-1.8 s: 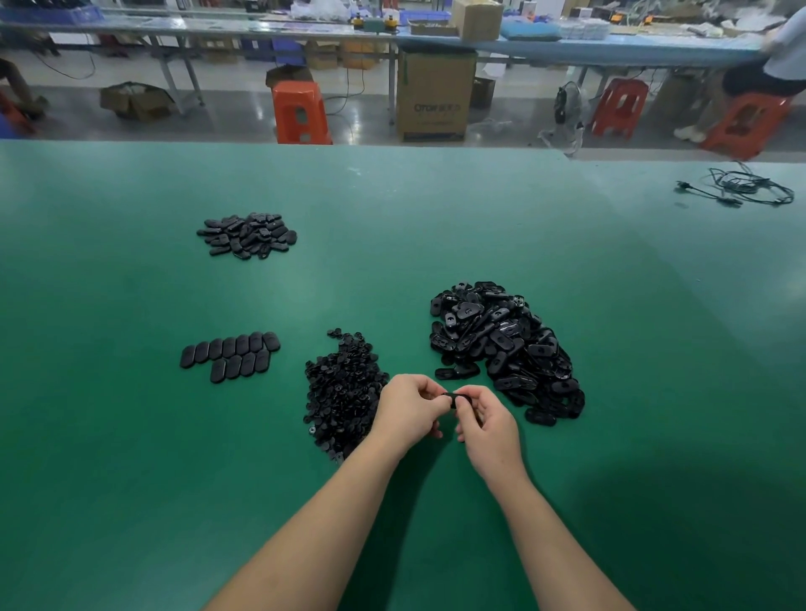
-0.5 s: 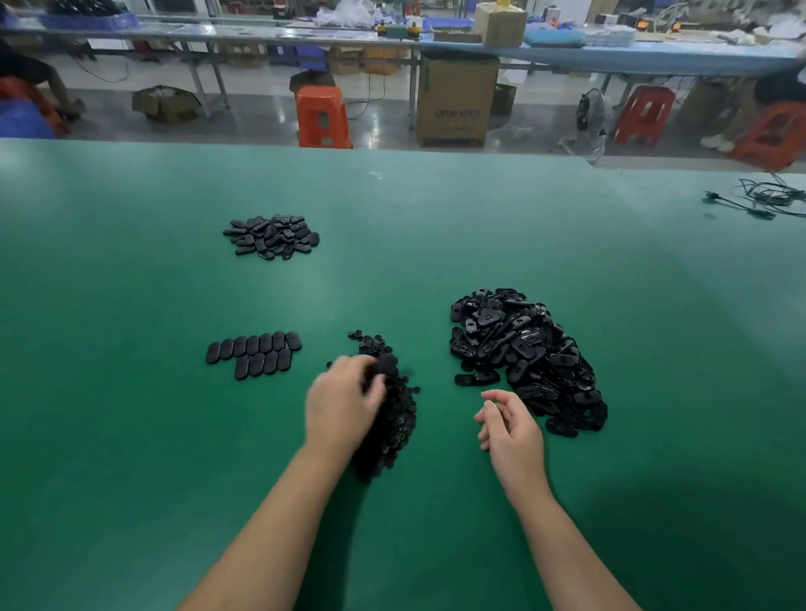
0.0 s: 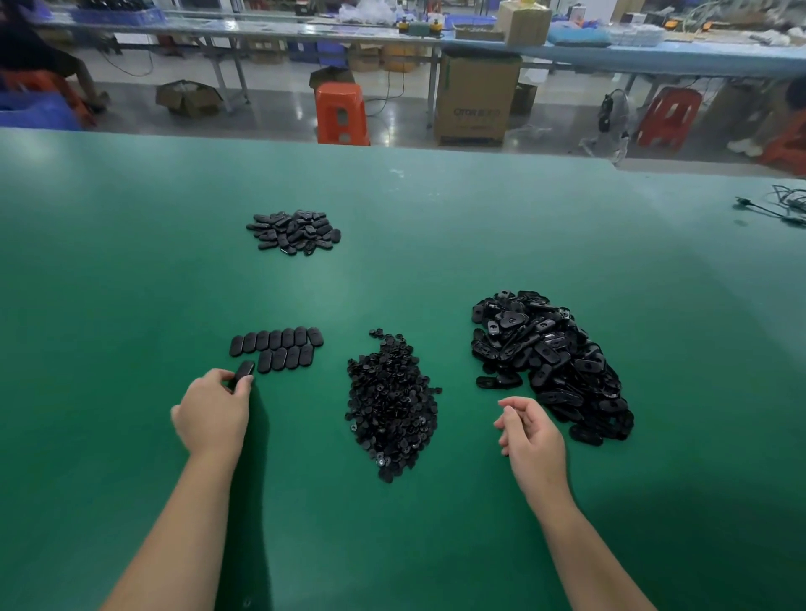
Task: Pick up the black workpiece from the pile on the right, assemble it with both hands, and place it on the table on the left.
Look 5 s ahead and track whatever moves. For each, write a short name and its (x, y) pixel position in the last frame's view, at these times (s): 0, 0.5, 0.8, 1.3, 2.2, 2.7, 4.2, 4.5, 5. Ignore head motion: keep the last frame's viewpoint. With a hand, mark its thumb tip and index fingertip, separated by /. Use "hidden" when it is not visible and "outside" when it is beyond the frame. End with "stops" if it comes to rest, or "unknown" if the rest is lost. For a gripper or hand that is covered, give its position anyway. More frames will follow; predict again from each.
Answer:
black oval plastic workpiece: (243, 372) (252, 360) stops
black oval plastic workpiece: (489, 382) (489, 382) (489, 382) (489, 382) (476, 396) (470, 383) (478, 395) (478, 395) (489, 396)
left hand: (243, 376)/(232, 381) (263, 372)/(254, 369) (265, 373)/(256, 367) (320, 381)/(325, 372) (341, 388)/(343, 386) (324, 397)/(348, 389) (341, 394)/(347, 393) (391, 378)/(396, 373) (431, 383)/(430, 372)
right hand: (507, 411)/(497, 409) (507, 412)/(495, 410) (506, 412)/(495, 411) (504, 411)/(494, 413) (480, 394)/(473, 385) (465, 388)/(467, 390) (487, 399)/(482, 393) (485, 400)/(483, 393) (483, 400)/(477, 392)

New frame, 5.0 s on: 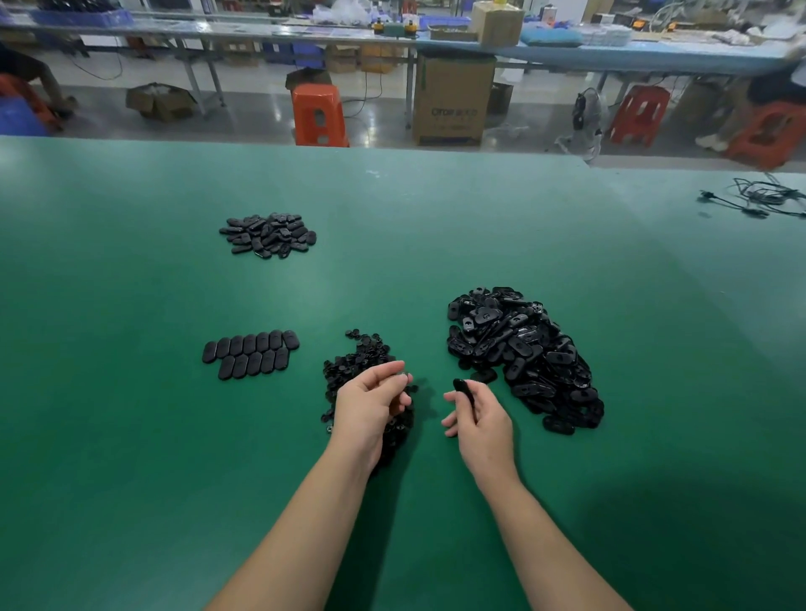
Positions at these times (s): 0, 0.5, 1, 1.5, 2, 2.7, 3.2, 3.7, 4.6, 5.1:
black oval plastic workpiece: (463, 391) (457, 394) (455, 392) (457, 391) (457, 389) (456, 392) (456, 394) (459, 393) (204, 375) (207, 382)
left hand: (405, 381)/(404, 370) (419, 390)/(422, 385) (440, 391)/(443, 390) (441, 393)/(447, 393) (444, 388)/(447, 391) (448, 393)/(449, 393) (450, 395)/(449, 400) (450, 395)/(456, 396) (207, 382)/(195, 387) (222, 392)/(202, 390)

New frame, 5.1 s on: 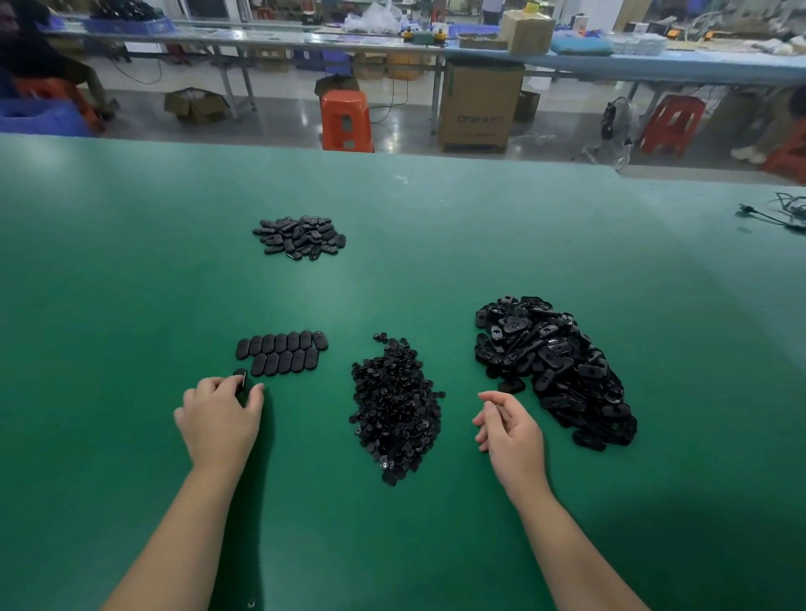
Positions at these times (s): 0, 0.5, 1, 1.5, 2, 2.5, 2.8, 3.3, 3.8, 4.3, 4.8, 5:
black oval plastic workpiece: (511, 385) (511, 385) (511, 385) (511, 385) (511, 385) (511, 385) (511, 385) (511, 385) (509, 383) (500, 394) (489, 403) (485, 403)
left hand: (254, 389)/(235, 385) (270, 378)/(242, 374) (272, 374)/(244, 369) (356, 360)/(339, 344) (342, 357)/(334, 355) (340, 357)/(327, 352) (338, 358)/(327, 351) (335, 382)/(351, 364) (340, 378)/(345, 362) (340, 378)/(345, 366) (342, 377)/(345, 369) (344, 376)/(346, 372)
right hand: (488, 407)/(477, 400) (488, 407)/(476, 399) (488, 407)/(476, 399) (486, 407)/(475, 400) (486, 407)/(475, 401) (486, 408)/(475, 402) (485, 408)/(474, 402) (484, 407)/(473, 402) (504, 403)/(503, 390) (498, 399)/(500, 384) (491, 400)/(492, 390) (482, 402)/(486, 397)

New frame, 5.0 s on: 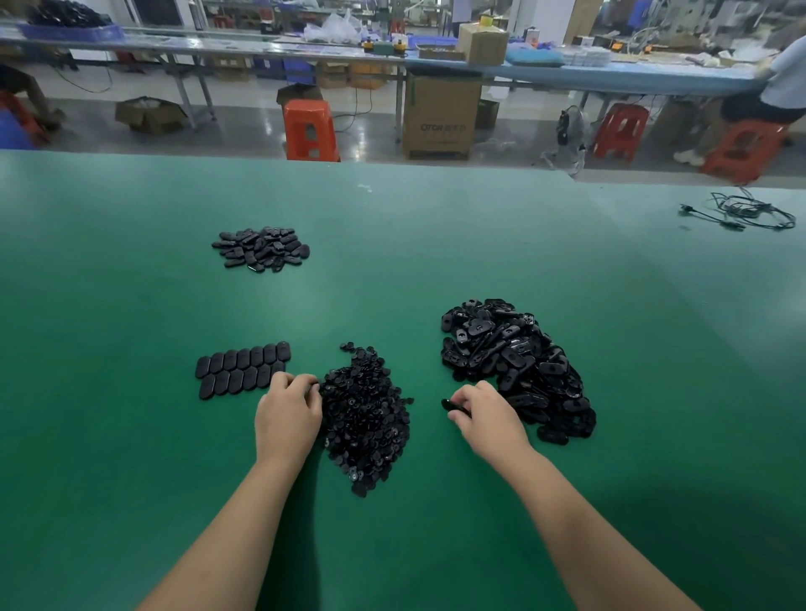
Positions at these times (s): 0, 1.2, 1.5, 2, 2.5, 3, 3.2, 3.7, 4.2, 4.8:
black oval plastic workpiece: (453, 406) (458, 409) (454, 405) (475, 398) stops
left hand: (311, 388)/(313, 384) (311, 386)/(310, 389) (311, 388)/(312, 387) (310, 388)/(312, 388) (312, 387)/(313, 388) (329, 375)/(334, 369) (379, 376)/(378, 367) (415, 402)/(415, 398) (428, 411)/(428, 411) (435, 414)/(437, 413)
right hand: (450, 406)/(454, 400) (455, 406)/(459, 404) (454, 404)/(460, 404) (473, 384)/(476, 388) (432, 425)/(426, 419) (449, 418)/(440, 393) (449, 417)/(438, 398) (439, 413)/(440, 421) (444, 420)/(444, 408) (445, 414)/(445, 413)

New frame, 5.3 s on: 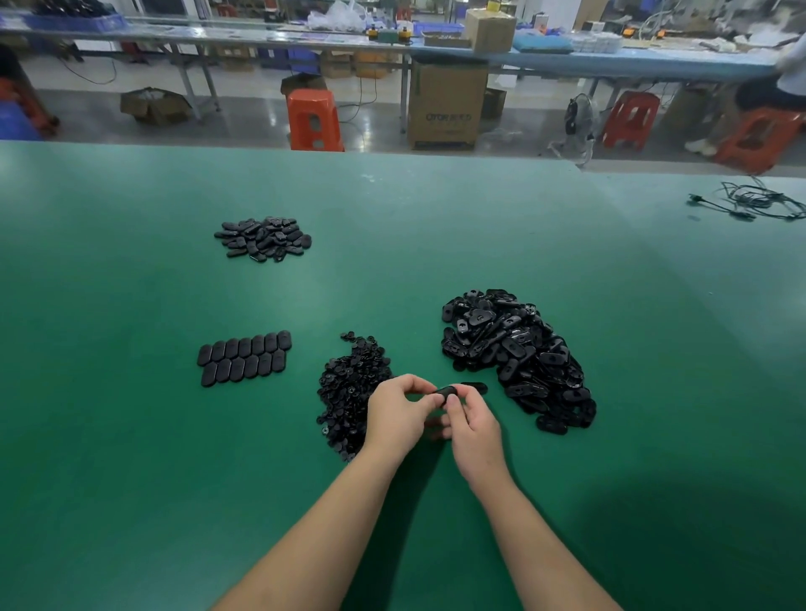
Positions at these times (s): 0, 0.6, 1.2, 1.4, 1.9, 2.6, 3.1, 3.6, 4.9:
black oval plastic workpiece: (475, 387) (475, 387) (475, 387) (475, 387) (475, 387) (475, 387) (475, 387) (475, 387) (441, 380)
black oval plastic workpiece: (446, 393) (445, 398) (446, 399) (448, 398) (446, 400) (364, 370) (266, 387) stops
left hand: (438, 395)/(434, 394) (434, 403)/(435, 399) (434, 404)/(440, 403) (440, 403)/(442, 405) (437, 404)/(443, 398) (363, 380)/(357, 368) (271, 391)/(254, 397) (318, 411)/(319, 405) (308, 407)/(308, 409)
right hand: (451, 398)/(442, 394) (447, 402)/(441, 398) (448, 402)/(442, 400) (447, 402)/(444, 397) (447, 400)/(447, 396) (450, 398)/(443, 391) (445, 403)/(436, 402) (444, 404)/(435, 401) (444, 385)/(449, 361)

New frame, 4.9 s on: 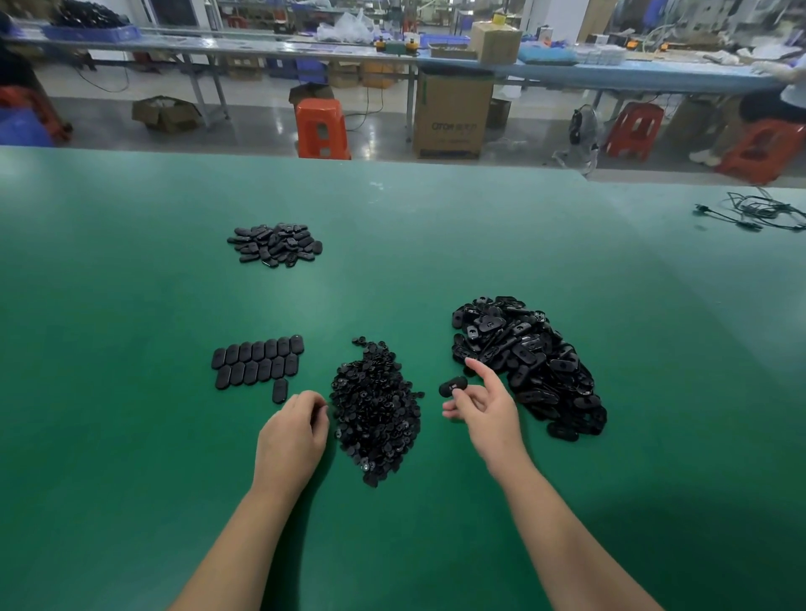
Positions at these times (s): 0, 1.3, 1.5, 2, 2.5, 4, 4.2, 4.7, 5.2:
black oval plastic workpiece: (453, 385) (450, 405) (446, 402) (443, 401) (447, 398) (449, 398) stops
left hand: (321, 410)/(321, 412) (396, 388)/(403, 382) (410, 393)/(419, 391) (429, 391)/(440, 390) (431, 396)/(434, 395) (439, 396)/(438, 394) (445, 400)/(441, 396) stops
right hand: (456, 391)/(461, 367) (440, 404)/(443, 402) (439, 407)/(448, 408) (454, 401)/(446, 396) (456, 406)/(449, 398) (458, 405)/(444, 403) (458, 404)/(444, 404) (454, 404)/(446, 403) (453, 401)/(446, 400)

